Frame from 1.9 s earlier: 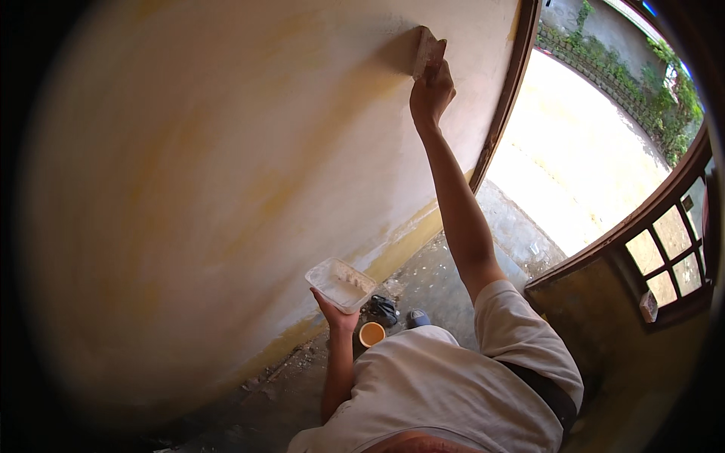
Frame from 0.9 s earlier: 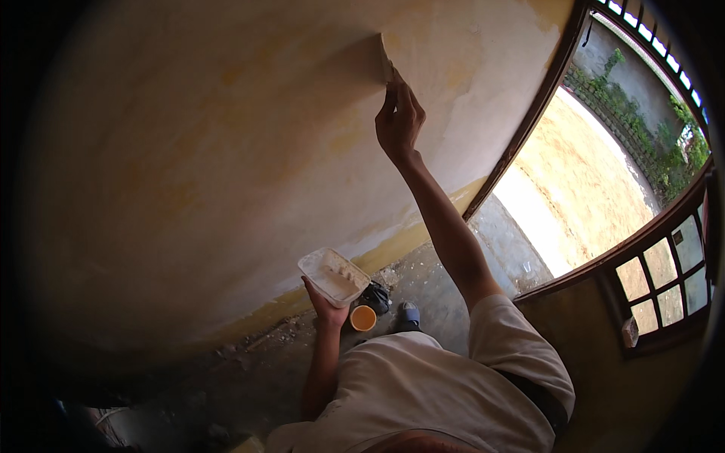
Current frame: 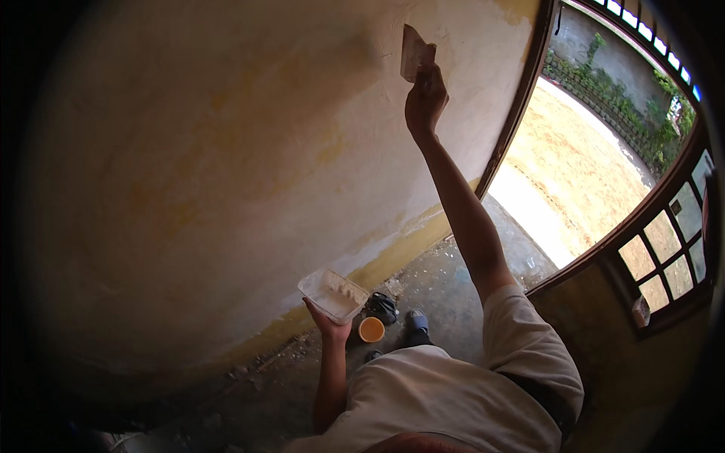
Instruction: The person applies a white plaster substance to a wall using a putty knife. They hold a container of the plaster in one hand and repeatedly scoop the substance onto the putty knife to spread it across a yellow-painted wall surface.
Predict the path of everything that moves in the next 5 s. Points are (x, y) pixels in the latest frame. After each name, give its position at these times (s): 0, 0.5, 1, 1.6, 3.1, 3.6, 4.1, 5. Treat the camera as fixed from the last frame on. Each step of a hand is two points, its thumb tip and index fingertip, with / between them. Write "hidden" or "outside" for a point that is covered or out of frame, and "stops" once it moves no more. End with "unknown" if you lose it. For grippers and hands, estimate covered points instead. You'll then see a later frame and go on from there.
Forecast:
plastic plaster container: (333, 296) (323, 304) (334, 296) (327, 300) (349, 276) (342, 279) (347, 272) hidden
flat reddish putty knife: (416, 54) (343, 32) (422, 11) (432, 5) (479, 52) (419, 45) (464, 24) (338, 18)
left hand: (304, 297)/(323, 279) (295, 307)/(312, 288) (305, 299)/(324, 281) (299, 301)/(316, 282) (320, 273)/(341, 260) (315, 278)/(332, 263) (323, 269)/(343, 256) unknown
right hand: (423, 69)/(421, 59) (343, 65)/(345, 43) (412, 37)/(416, 19) (446, 14)/(441, 0) (478, 65)/(481, 53) (423, 72)/(421, 49) (452, 47)/(456, 31) (333, 54)/(336, 26)

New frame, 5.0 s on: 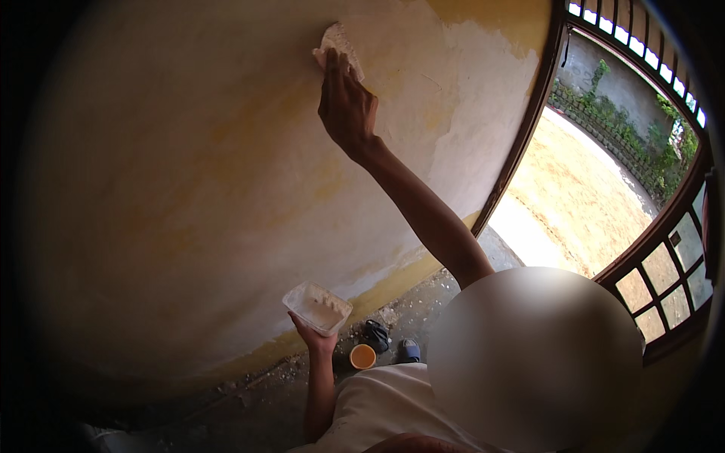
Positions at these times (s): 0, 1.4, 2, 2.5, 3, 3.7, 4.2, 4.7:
flat reddish putty knife: (339, 51) (424, 32) (461, 81) (276, 140) (435, 88) (443, 48) (205, 172) (297, 68)
right hand: (332, 88)/(336, 60) (408, 51)/(414, 40) (468, 81)/(466, 78) (298, 153)/(286, 133) (432, 98)/(433, 90) (445, 55)/(439, 50) (243, 171)/(218, 156) (298, 101)/(296, 73)

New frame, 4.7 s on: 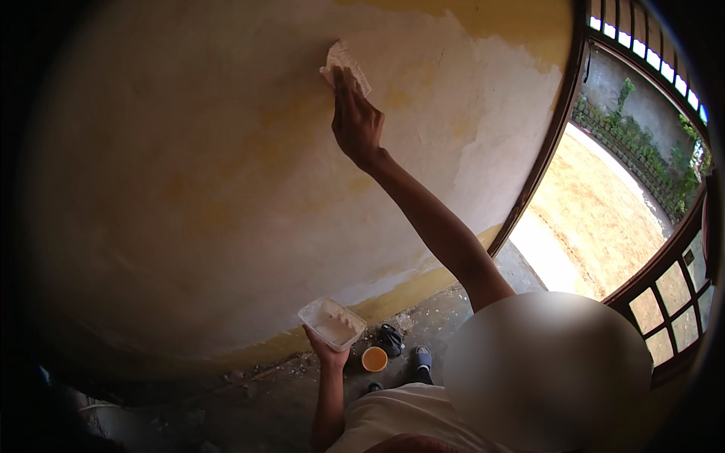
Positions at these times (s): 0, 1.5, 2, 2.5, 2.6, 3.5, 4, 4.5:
flat reddish putty knife: (344, 69) (333, 88) (488, 150) (390, 174) (460, 179) (448, 147) (456, 170) (290, 212)
right hand: (344, 99)/(343, 73) (340, 119)/(335, 93) (488, 152)/(492, 148) (399, 196)/(404, 179) (455, 186)/(463, 176) (431, 162)/(445, 148) (448, 184)/(458, 173) (321, 221)/(308, 199)

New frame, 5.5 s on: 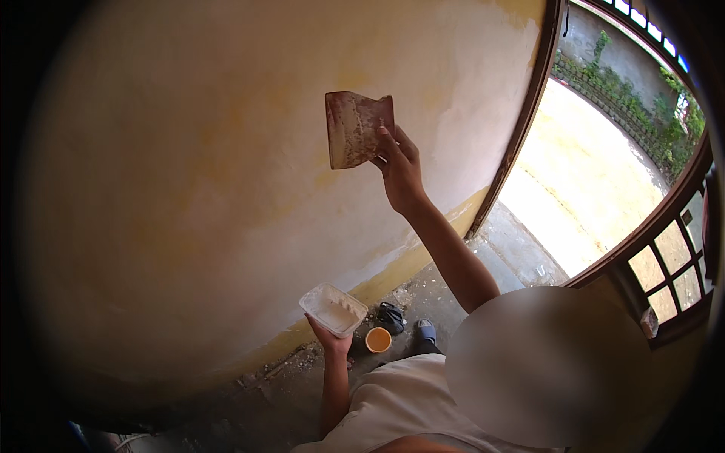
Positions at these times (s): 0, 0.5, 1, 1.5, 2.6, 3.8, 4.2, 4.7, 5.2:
plastic plaster container: (333, 310) (338, 305) (341, 306) (341, 309) (337, 305) (337, 304) (333, 305) (338, 304) (412, 323)
flat reddish putty knife: (357, 129) (391, 218) (394, 258) (383, 277) (447, 94) (323, 13) (480, 51) (263, 174) (503, 242)
left hand: (307, 309)/(322, 294) (314, 301)/(331, 289) (322, 302)/(334, 292) (321, 304)/(334, 294) (310, 299)/(327, 286) (308, 300)/(327, 285) (303, 306)/(320, 287) (305, 305)/(320, 287) (381, 332)/(391, 309)
right hand: (377, 134)/(368, 130) (414, 228)/(400, 216) (418, 279)/(399, 276) (397, 285)/(393, 293) (455, 116)/(460, 102) (314, 47)/(311, 18) (489, 64)/(494, 54) (308, 172)/(288, 146) (523, 237)/(515, 239)

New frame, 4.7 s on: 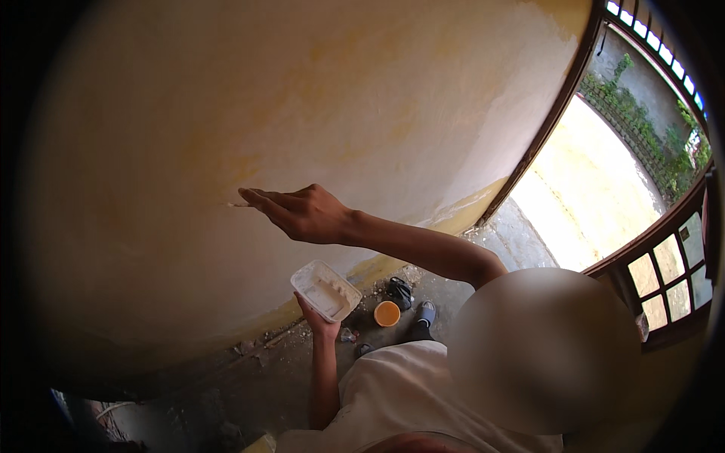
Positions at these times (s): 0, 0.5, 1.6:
plastic plaster container: (326, 291) (384, 318) (425, 378)
flat reddish putty knife: (244, 204) (480, 251) (448, 315)
left hand: (296, 292)/(312, 275) (354, 324)/(368, 303) (407, 397)/(407, 377)
right hand: (283, 196)/(261, 179) (502, 248)/(494, 250) (466, 312)/(458, 315)

